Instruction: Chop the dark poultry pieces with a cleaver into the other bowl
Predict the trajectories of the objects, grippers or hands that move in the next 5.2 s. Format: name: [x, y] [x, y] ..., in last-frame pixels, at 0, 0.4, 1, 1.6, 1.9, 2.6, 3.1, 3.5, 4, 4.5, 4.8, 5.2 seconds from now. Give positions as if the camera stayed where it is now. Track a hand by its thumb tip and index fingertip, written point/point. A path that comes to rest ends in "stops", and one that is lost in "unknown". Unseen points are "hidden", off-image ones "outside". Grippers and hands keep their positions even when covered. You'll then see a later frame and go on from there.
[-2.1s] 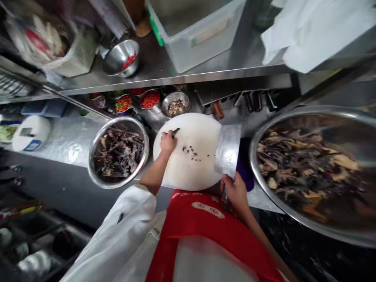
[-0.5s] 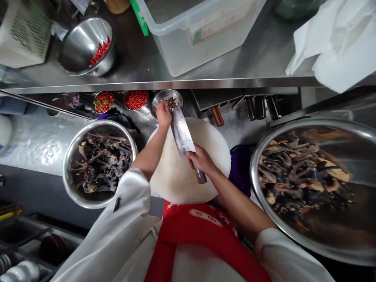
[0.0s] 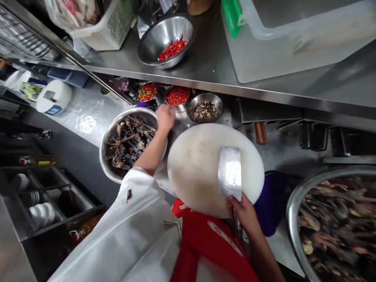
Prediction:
steel cleaver: [230, 174] [227, 176] [221, 186] [228, 171] [219, 161] [208, 155] [212, 151] [201, 154] [221, 162] [213, 191] [210, 192] [214, 192]
dark chicken foot: hidden hidden [184, 152] [196, 171] [200, 171] [200, 177] [192, 174] [192, 173] [193, 153] [191, 173] [193, 175] [199, 177]
left hand: [174, 108]/[175, 108] [137, 143]/[138, 139] [168, 156]/[170, 150] [193, 173]/[194, 179] [201, 181]/[197, 183] [200, 188]/[196, 191] [184, 173]/[184, 174] [184, 170]/[182, 170] [186, 167]/[190, 158] [186, 170]/[186, 165] [194, 160]/[193, 160] [202, 164]/[202, 160]
right hand: [228, 195]/[232, 200] [223, 199]/[228, 201] [215, 215]/[222, 203] [223, 201]/[225, 205] [217, 193]/[217, 190] [211, 185]/[211, 182] [216, 185]/[216, 183] [210, 181]/[211, 180] [225, 191]/[223, 191] [220, 232]/[218, 224] stops

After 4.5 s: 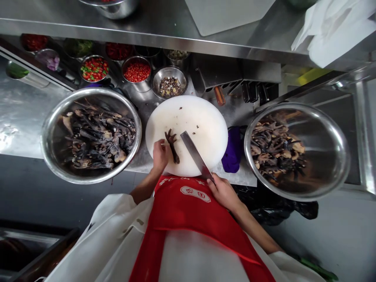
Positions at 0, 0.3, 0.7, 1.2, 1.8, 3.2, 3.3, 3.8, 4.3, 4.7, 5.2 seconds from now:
steel cleaver: [195, 154] [193, 156] [196, 154] [195, 154] [198, 147] [191, 147] [195, 147] [191, 150] [196, 138] [198, 141] [183, 130]
dark chicken foot: [173, 146] [175, 148] [180, 147] [180, 145] [178, 145] [176, 145] [176, 145] [173, 145] [164, 148] [164, 140] [172, 145]
left hand: [168, 145]/[166, 141] [172, 134]/[171, 134] [180, 134]/[179, 132] [182, 158]/[177, 151] [179, 148]/[177, 145] [178, 149]/[174, 145] [178, 149]/[173, 145] [175, 148]/[171, 144] [164, 149]/[160, 150] [166, 141]/[169, 140] [168, 154]/[167, 148]
right hand: [209, 180]/[205, 176] [207, 179]/[205, 179] [208, 180]/[205, 178] [207, 178]/[205, 178] [211, 178]/[208, 175] [204, 169]/[203, 171] [207, 170]/[205, 172] [207, 169]/[207, 170] [203, 160]/[202, 161] [207, 162]/[205, 164] [191, 162]/[189, 152]

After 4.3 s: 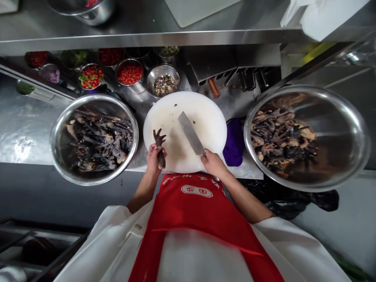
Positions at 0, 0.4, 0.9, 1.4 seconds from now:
steel cleaver: [192, 134] [194, 137] [176, 127] [165, 108]
dark chicken foot: [160, 146] [159, 139] [169, 143] [171, 147]
left hand: [160, 148]/[157, 149] [161, 139]/[165, 138] [166, 152]/[165, 147] [171, 157]/[169, 153]
right hand: [201, 156]/[200, 157] [205, 157]/[203, 159] [187, 159]/[185, 149] [176, 152]/[177, 147]

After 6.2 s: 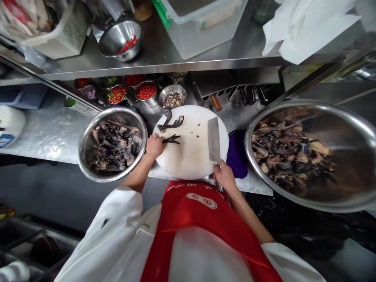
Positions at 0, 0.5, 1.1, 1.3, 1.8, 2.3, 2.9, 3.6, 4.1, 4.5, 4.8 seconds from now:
steel cleaver: [214, 141] [206, 144] [186, 138] [186, 145] [191, 145] [184, 143] [194, 148] [197, 157] [197, 161] [193, 161] [195, 157]
dark chicken foot: [169, 139] [177, 152] [182, 156] [181, 156] [173, 156] [178, 156] [176, 149] stops
left hand: [166, 144]/[165, 142] [179, 158]/[181, 161] [183, 161]/[186, 165] [185, 161]/[187, 165] [172, 166]/[170, 162] [172, 154]/[171, 154] [177, 161]/[176, 161] [182, 159]/[180, 163] stops
right hand: [214, 164]/[213, 164] [212, 170]/[210, 163] [197, 165]/[196, 160] [197, 166]/[196, 165] [203, 163]/[203, 165] [203, 164]/[202, 165] [209, 171]/[208, 174] [210, 181]/[210, 184] [210, 183]/[209, 187] [207, 183]/[206, 186] [206, 182]/[205, 186]

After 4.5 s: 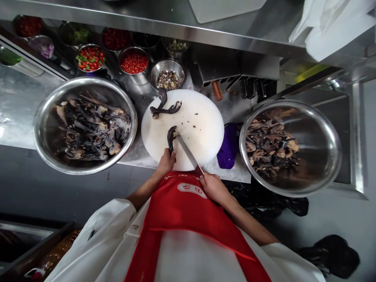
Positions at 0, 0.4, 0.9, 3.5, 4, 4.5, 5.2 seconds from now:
steel cleaver: [189, 153] [192, 149] [197, 147] [162, 136] [165, 144] [177, 130] [192, 122]
dark chicken foot: [171, 139] [171, 138] [171, 146] hidden [174, 170] [168, 175] [172, 135]
right hand: [202, 175]/[200, 178] [202, 175]/[200, 177] [206, 172]/[203, 173] [177, 167]/[180, 165] [179, 170]/[180, 170] [190, 150]/[191, 148] [204, 142]/[206, 141]

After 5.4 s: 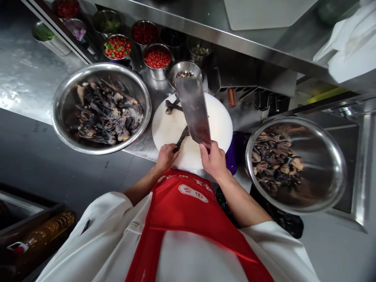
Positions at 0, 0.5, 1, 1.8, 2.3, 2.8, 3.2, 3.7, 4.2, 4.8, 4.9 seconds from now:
steel cleaver: [193, 110] [178, 133] [180, 126] [211, 142] [194, 141] [177, 136] [178, 138] [184, 127] [185, 138] [197, 150] [193, 156]
dark chicken foot: [182, 138] [187, 139] [190, 132] [192, 126] stops
dark chicken foot: [173, 107] [173, 107] [173, 107] [186, 105] [173, 121] [177, 156] [178, 142] [176, 142] [169, 138] [180, 150] [181, 149]
left hand: [178, 152]/[177, 148] [179, 152]/[179, 150] [176, 148]/[177, 144] [179, 108]/[182, 105] [167, 125]/[170, 130] [172, 158]/[175, 158] [179, 146]/[172, 136] [174, 135]/[169, 135] [167, 137]/[163, 136] [183, 163]/[185, 159] [183, 163]/[186, 159]
right hand: [202, 147]/[201, 145] [196, 156]/[191, 150] [191, 145]/[191, 143] [213, 164]/[212, 164] [203, 157]/[201, 155] [194, 159]/[191, 154] [194, 157]/[190, 154] [196, 152]/[196, 151] [197, 157]/[198, 156] [208, 176]/[208, 177] [206, 178]/[206, 179]

